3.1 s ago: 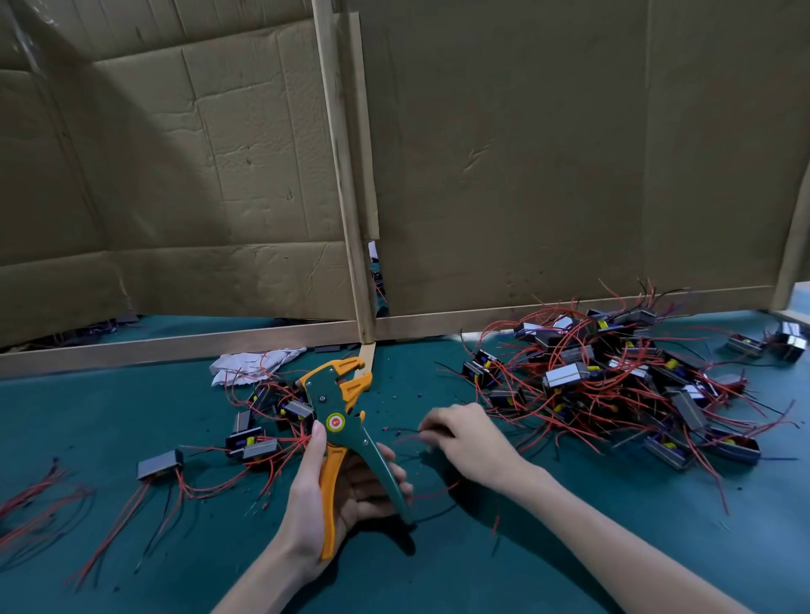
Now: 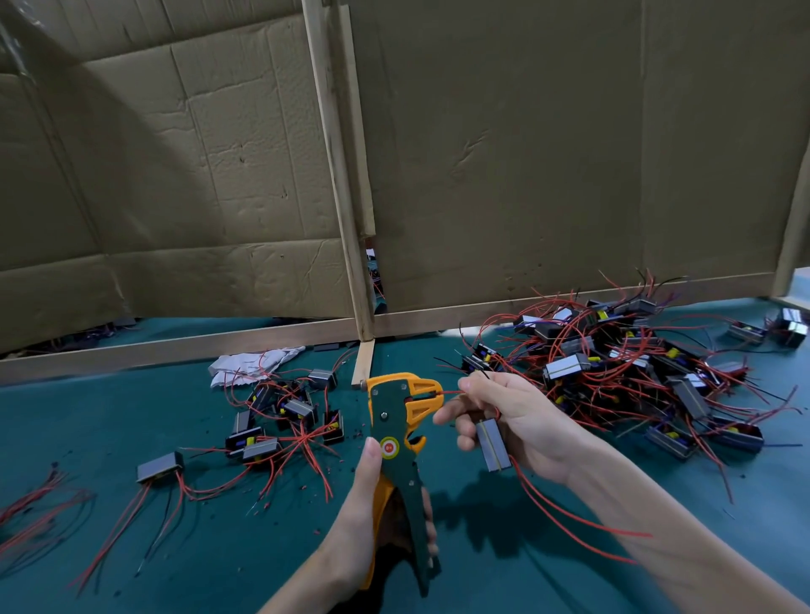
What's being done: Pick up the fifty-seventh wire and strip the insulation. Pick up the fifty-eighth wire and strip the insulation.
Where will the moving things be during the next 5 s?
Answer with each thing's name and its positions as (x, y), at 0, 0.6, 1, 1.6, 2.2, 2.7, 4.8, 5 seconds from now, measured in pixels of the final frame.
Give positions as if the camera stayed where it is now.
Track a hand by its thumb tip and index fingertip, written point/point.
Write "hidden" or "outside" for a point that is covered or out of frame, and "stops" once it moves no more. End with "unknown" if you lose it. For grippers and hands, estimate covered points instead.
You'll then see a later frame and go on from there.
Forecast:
orange and green wire stripper: (390, 447) (356, 429) (349, 428) (336, 427) (331, 428) (335, 426) (393, 439) (392, 438)
small gray module with red and black wires: (494, 446) (512, 385) hidden hidden hidden hidden hidden hidden
small gray module with red and black wires: (321, 379) (321, 379) (321, 379) (380, 405) (445, 435) hidden (477, 459) (479, 459)
left hand: (374, 441)/(430, 513) (344, 427)/(424, 473) (334, 427)/(417, 463) (320, 431)/(403, 453) (318, 431)/(400, 451) (325, 430)/(403, 455) (348, 392)/(419, 450) (372, 427)/(425, 507)
right hand: (456, 379)/(473, 390) (475, 322)/(481, 345) (484, 280)/(494, 257) (334, 388)/(335, 384) (476, 428)/(462, 442) (428, 418)/(423, 421) (452, 390)/(470, 410) (451, 388)/(469, 410)

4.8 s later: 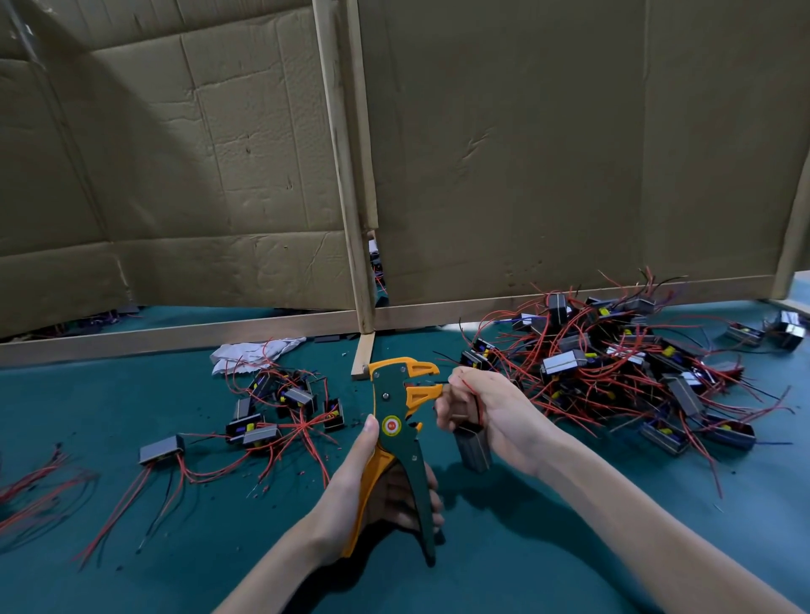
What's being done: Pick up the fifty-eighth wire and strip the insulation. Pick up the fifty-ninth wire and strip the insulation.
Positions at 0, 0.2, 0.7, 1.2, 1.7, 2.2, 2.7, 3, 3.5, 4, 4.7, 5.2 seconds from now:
orange and green wire stripper: (391, 425) (390, 426) (383, 427) (372, 419) (372, 418) (373, 419) (369, 418) (365, 417) (388, 425) (385, 425) (381, 425) (363, 417)
small gray module with red and black wires: (472, 447) (475, 446) (468, 434) (458, 434) (453, 458) (456, 461) (440, 461) (444, 463) (486, 441) (492, 449) (486, 433) hidden
left hand: (348, 377)/(416, 437) (370, 414)/(420, 494) (368, 424)/(437, 484) (360, 417)/(426, 471) (361, 415)/(428, 467) (361, 418)/(427, 466) (359, 416)/(425, 463) (352, 411)/(424, 460) (361, 341)/(417, 403) unknown
right hand: (450, 381)/(468, 401) (449, 378)/(466, 400) (445, 360)/(445, 390) (440, 366)/(437, 385) (440, 392)/(436, 408) (437, 392)/(434, 375) (432, 429)/(421, 438) (424, 432)/(424, 440) (458, 375)/(468, 406) (458, 387)/(463, 395) (460, 370)/(459, 404) (568, 228)/(588, 242)

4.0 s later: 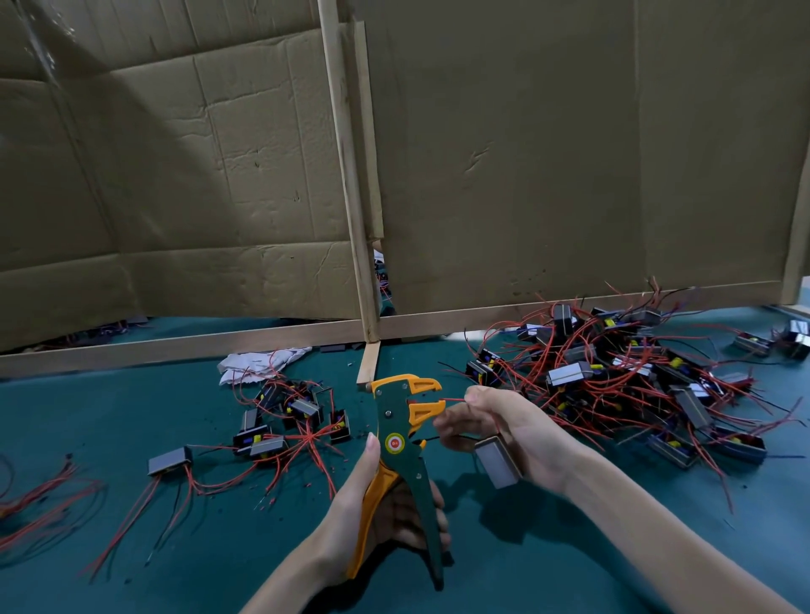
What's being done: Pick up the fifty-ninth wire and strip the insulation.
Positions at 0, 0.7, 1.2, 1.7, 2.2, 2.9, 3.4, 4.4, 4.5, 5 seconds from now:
orange and green wire stripper: (391, 439) (387, 437) (369, 429) (332, 422) (338, 423) (339, 423) (342, 422) (362, 425) (367, 427) (395, 439)
small gray module with red and black wires: (497, 462) (491, 446) hidden hidden hidden hidden hidden hidden hidden hidden
small gray module with red and black wires: (339, 425) (339, 425) (339, 425) (362, 423) (385, 421) hidden hidden (478, 467) (481, 467) (493, 462)
right hand: (463, 399)/(468, 407) (465, 382)/(464, 416) (572, 239)/(592, 253) (384, 426)/(349, 403) (430, 404)/(413, 418) (473, 411)/(459, 432) (442, 432)/(435, 424) (457, 418)/(455, 429) (456, 418)/(453, 433) (462, 407)/(478, 429)

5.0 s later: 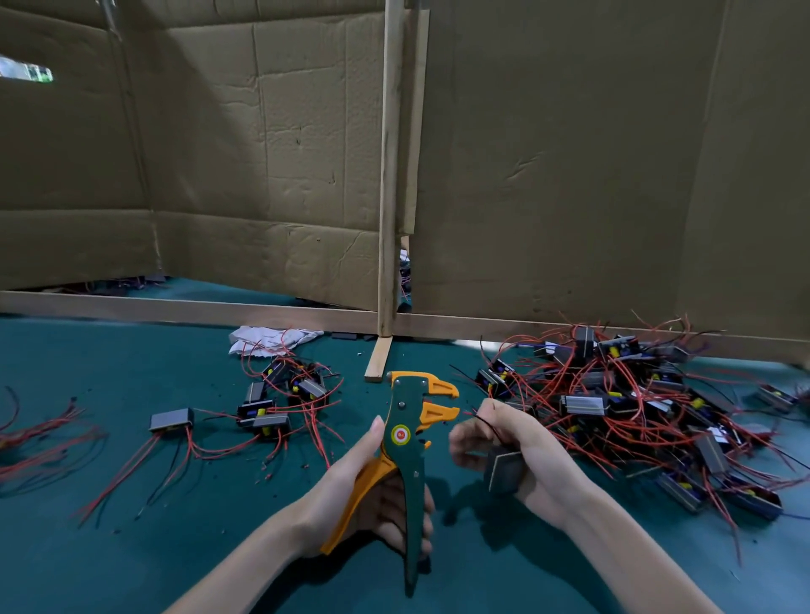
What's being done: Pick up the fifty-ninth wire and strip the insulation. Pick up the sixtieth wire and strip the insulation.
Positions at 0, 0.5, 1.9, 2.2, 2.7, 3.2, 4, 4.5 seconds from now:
orange and green wire stripper: (400, 434) hidden (409, 443) (405, 438) (387, 425) (318, 404) (312, 401) (324, 402)
small gray module with red and black wires: (504, 472) (498, 468) (492, 455) (485, 452) (567, 424) (647, 396) stops
small gray module with red and black wires: (310, 389) (310, 389) (310, 389) (310, 389) (310, 389) (361, 408) (449, 442) hidden
right hand: (474, 413)/(489, 437) (468, 408)/(476, 427) (476, 393)/(480, 416) (474, 392)/(478, 411) (600, 313)/(615, 309) (366, 384)/(328, 391) (485, 452)/(454, 456) (420, 429)/(417, 433)

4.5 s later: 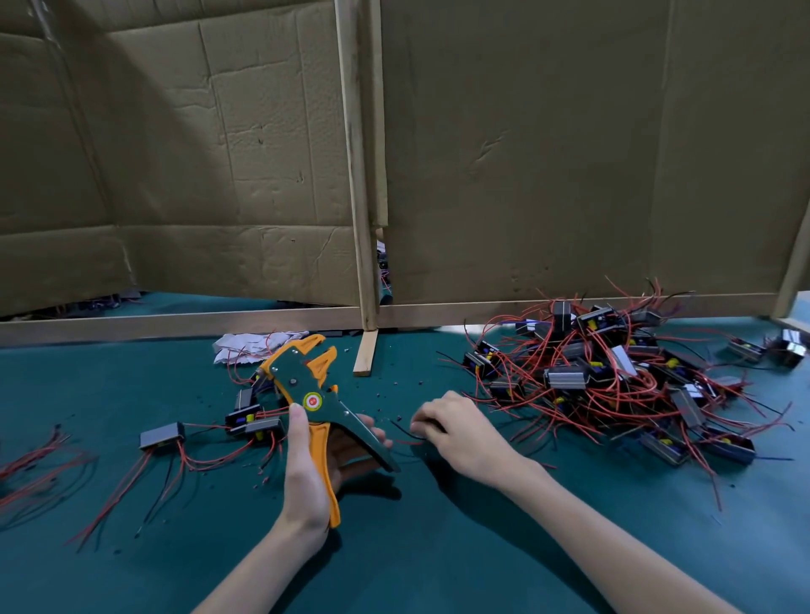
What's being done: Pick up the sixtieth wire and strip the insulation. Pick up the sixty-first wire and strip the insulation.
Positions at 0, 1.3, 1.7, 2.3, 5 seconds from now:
orange and green wire stripper: (313, 401) (386, 429) (382, 425) (389, 429) hidden
small gray module with red and black wires: hidden (461, 450) (463, 447) (473, 443) (555, 356)
left hand: (303, 405)/(374, 428) (400, 394)/(398, 422) (365, 421)/(416, 497) (393, 434)/(425, 472) unknown
right hand: (411, 417)/(410, 421) (447, 387)/(456, 409) (446, 381)/(457, 404) (455, 376)/(468, 408) (185, 446)/(195, 433)

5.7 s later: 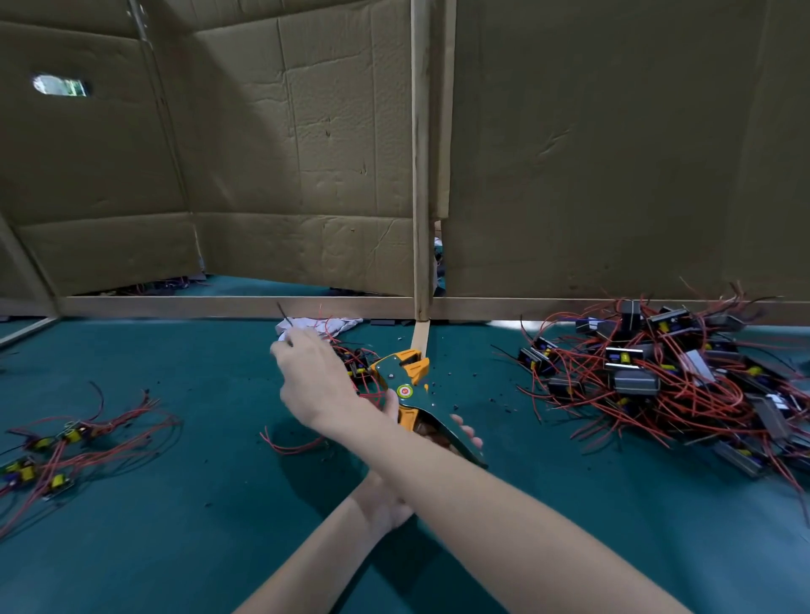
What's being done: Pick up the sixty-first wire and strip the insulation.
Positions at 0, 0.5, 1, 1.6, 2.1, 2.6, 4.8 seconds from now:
orange and green wire stripper: hidden (391, 390) (396, 390) (406, 389) (409, 389) (397, 386) hidden
small gray module with red and black wires: hidden (530, 397) (541, 411) (552, 426) (555, 429) (559, 437) (521, 450)
right hand: (301, 370)/(285, 353) (512, 364)/(510, 356) (555, 389)/(538, 379) (553, 367)/(551, 369) (533, 373)/(526, 384) (553, 378)/(582, 390) (518, 408)/(494, 388)

